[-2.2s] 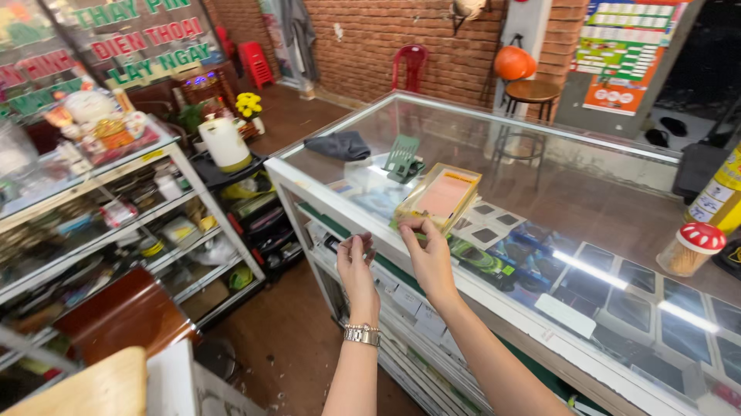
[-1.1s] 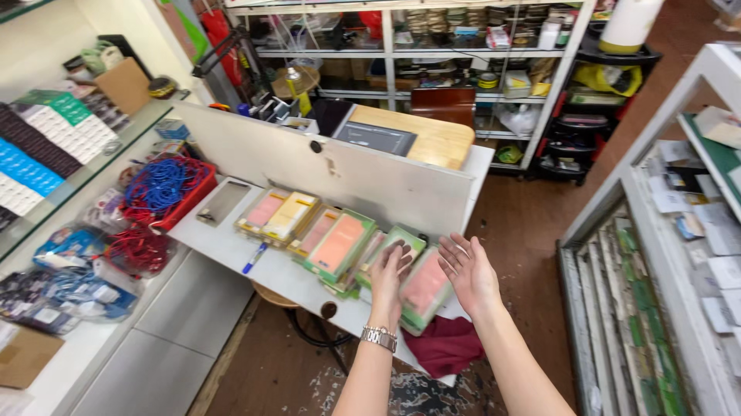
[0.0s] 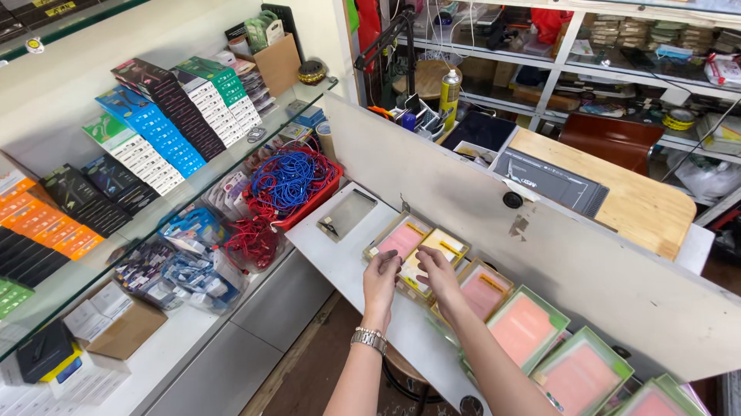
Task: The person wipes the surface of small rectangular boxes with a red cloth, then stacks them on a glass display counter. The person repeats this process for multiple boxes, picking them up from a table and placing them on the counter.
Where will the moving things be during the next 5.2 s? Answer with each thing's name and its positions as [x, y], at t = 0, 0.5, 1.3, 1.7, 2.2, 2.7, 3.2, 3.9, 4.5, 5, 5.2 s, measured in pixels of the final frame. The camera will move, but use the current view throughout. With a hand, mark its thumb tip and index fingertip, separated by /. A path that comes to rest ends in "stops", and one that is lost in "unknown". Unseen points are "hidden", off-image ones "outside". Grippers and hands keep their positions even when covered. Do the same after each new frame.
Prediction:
stack of yellow-trimmed pink phone case boxes with white label: [398, 240] [398, 240] [398, 250] [395, 251] [397, 246] [397, 246] [384, 232] [425, 254] outside outside outside
left hand: [396, 259]/[397, 253] [402, 213]/[401, 212] [390, 241]/[385, 250] [392, 239]/[392, 254] [396, 247]/[389, 251] [397, 245]/[395, 250] [379, 222]/[386, 233] [421, 234]/[435, 251] outside outside outside
right hand: [422, 254]/[419, 248] [413, 224]/[413, 221] [400, 250]/[409, 257] [397, 252]/[408, 265] [392, 255]/[410, 261] [394, 257]/[414, 263] [399, 236]/[408, 247] [454, 264]/[443, 267] outside outside outside

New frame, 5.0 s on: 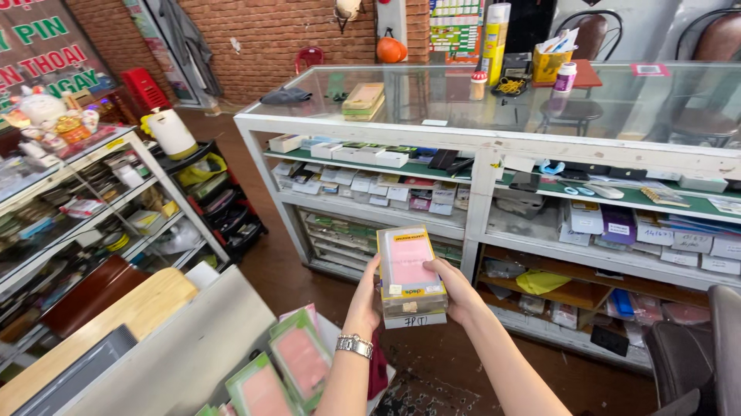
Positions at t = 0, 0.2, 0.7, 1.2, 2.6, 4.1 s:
stack of yellow-trimmed pink phone case boxes with white label: [410, 270] [423, 223] [421, 129] [401, 110] [391, 99] [391, 99]
left hand: [376, 256]/[397, 263] [387, 215]/[406, 228] [385, 142]/[394, 147] [379, 122]/[380, 128] [349, 193]/[350, 192] outside
right hand: [427, 262]/[420, 256] [440, 215]/[434, 212] [434, 129]/[440, 130] [405, 110]/[415, 114] [366, 183]/[362, 185] outside

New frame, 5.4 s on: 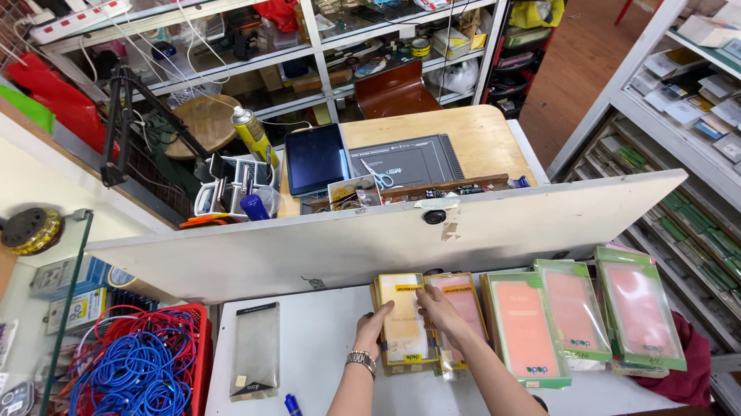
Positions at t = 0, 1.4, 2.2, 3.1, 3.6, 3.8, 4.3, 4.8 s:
stack of yellow-trimmed cream phone case boxes: [404, 320] [611, 369] outside outside outside outside outside outside
left hand: [391, 303]/[388, 314] [571, 326]/[588, 333] outside outside outside outside outside outside
right hand: [418, 291]/[421, 287] [638, 338]/[607, 322] outside outside outside outside outside outside

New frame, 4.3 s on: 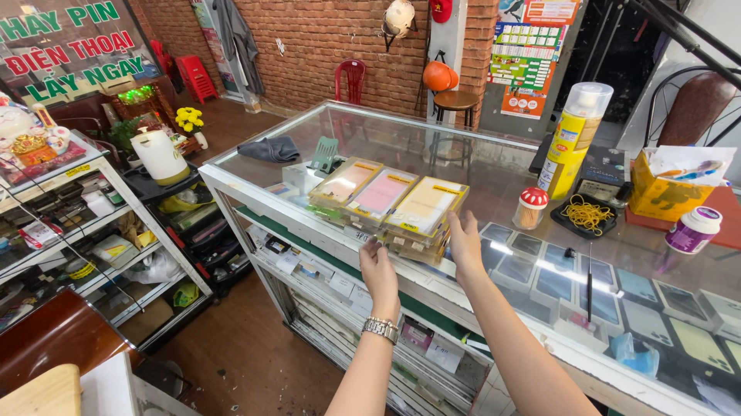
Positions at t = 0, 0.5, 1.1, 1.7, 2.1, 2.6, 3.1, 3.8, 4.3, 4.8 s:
left hand: [381, 247]/[376, 237] [347, 333]/[355, 325] outside outside outside outside outside outside outside outside
right hand: [450, 213]/[467, 212] [405, 311]/[409, 298] outside outside outside outside outside outside outside outside

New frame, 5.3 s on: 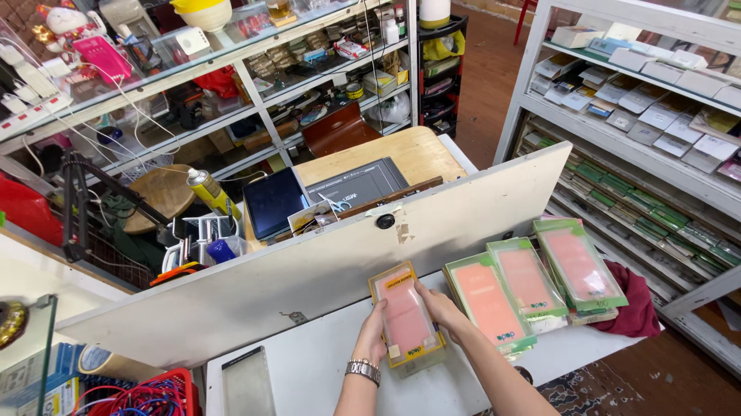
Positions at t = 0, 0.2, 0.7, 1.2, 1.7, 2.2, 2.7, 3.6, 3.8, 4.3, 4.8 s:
stack of yellow-trimmed pink phone case boxes: [405, 315] [413, 311] [592, 308] outside outside outside outside outside stops
left hand: [383, 300]/[394, 303] [391, 289]/[403, 290] [550, 270]/[563, 271] outside outside outside outside outside outside outside [683, 236]/[691, 235]
right hand: [419, 288]/[422, 300] [434, 283]/[419, 291] [643, 291]/[614, 277] outside outside outside outside outside outside outside [714, 238]/[690, 233]

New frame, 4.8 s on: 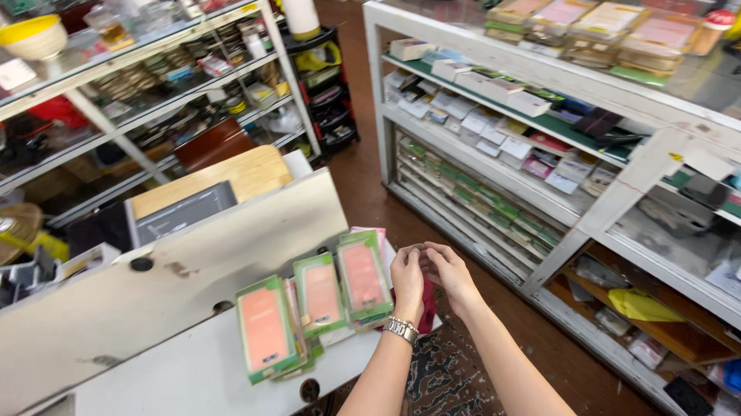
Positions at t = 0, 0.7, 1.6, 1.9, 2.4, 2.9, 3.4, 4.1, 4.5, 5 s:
stack of green boxes with peach phone cases: [267, 329] [266, 321] [267, 323] [255, 328] [247, 335] [223, 346] [201, 334] [434, 296] [631, 220] outside
left hand: [413, 250]/[422, 248] [235, 309]/[234, 313] [243, 318]/[276, 330] [235, 315]/[269, 326] [230, 308]/[261, 313] [206, 327]/[247, 328] [187, 300]/[228, 300] [409, 238]/[426, 239] [584, 169]/[596, 186] [707, 42]/[701, 78]
right hand: [430, 251]/[423, 246] [318, 304]/[318, 319] [313, 323]/[324, 334] [303, 325]/[315, 337] [287, 321]/[289, 328] [259, 326]/[269, 335] [251, 312]/[252, 315] [483, 279]/[452, 276] [682, 218]/[618, 217] outside/[731, 101]

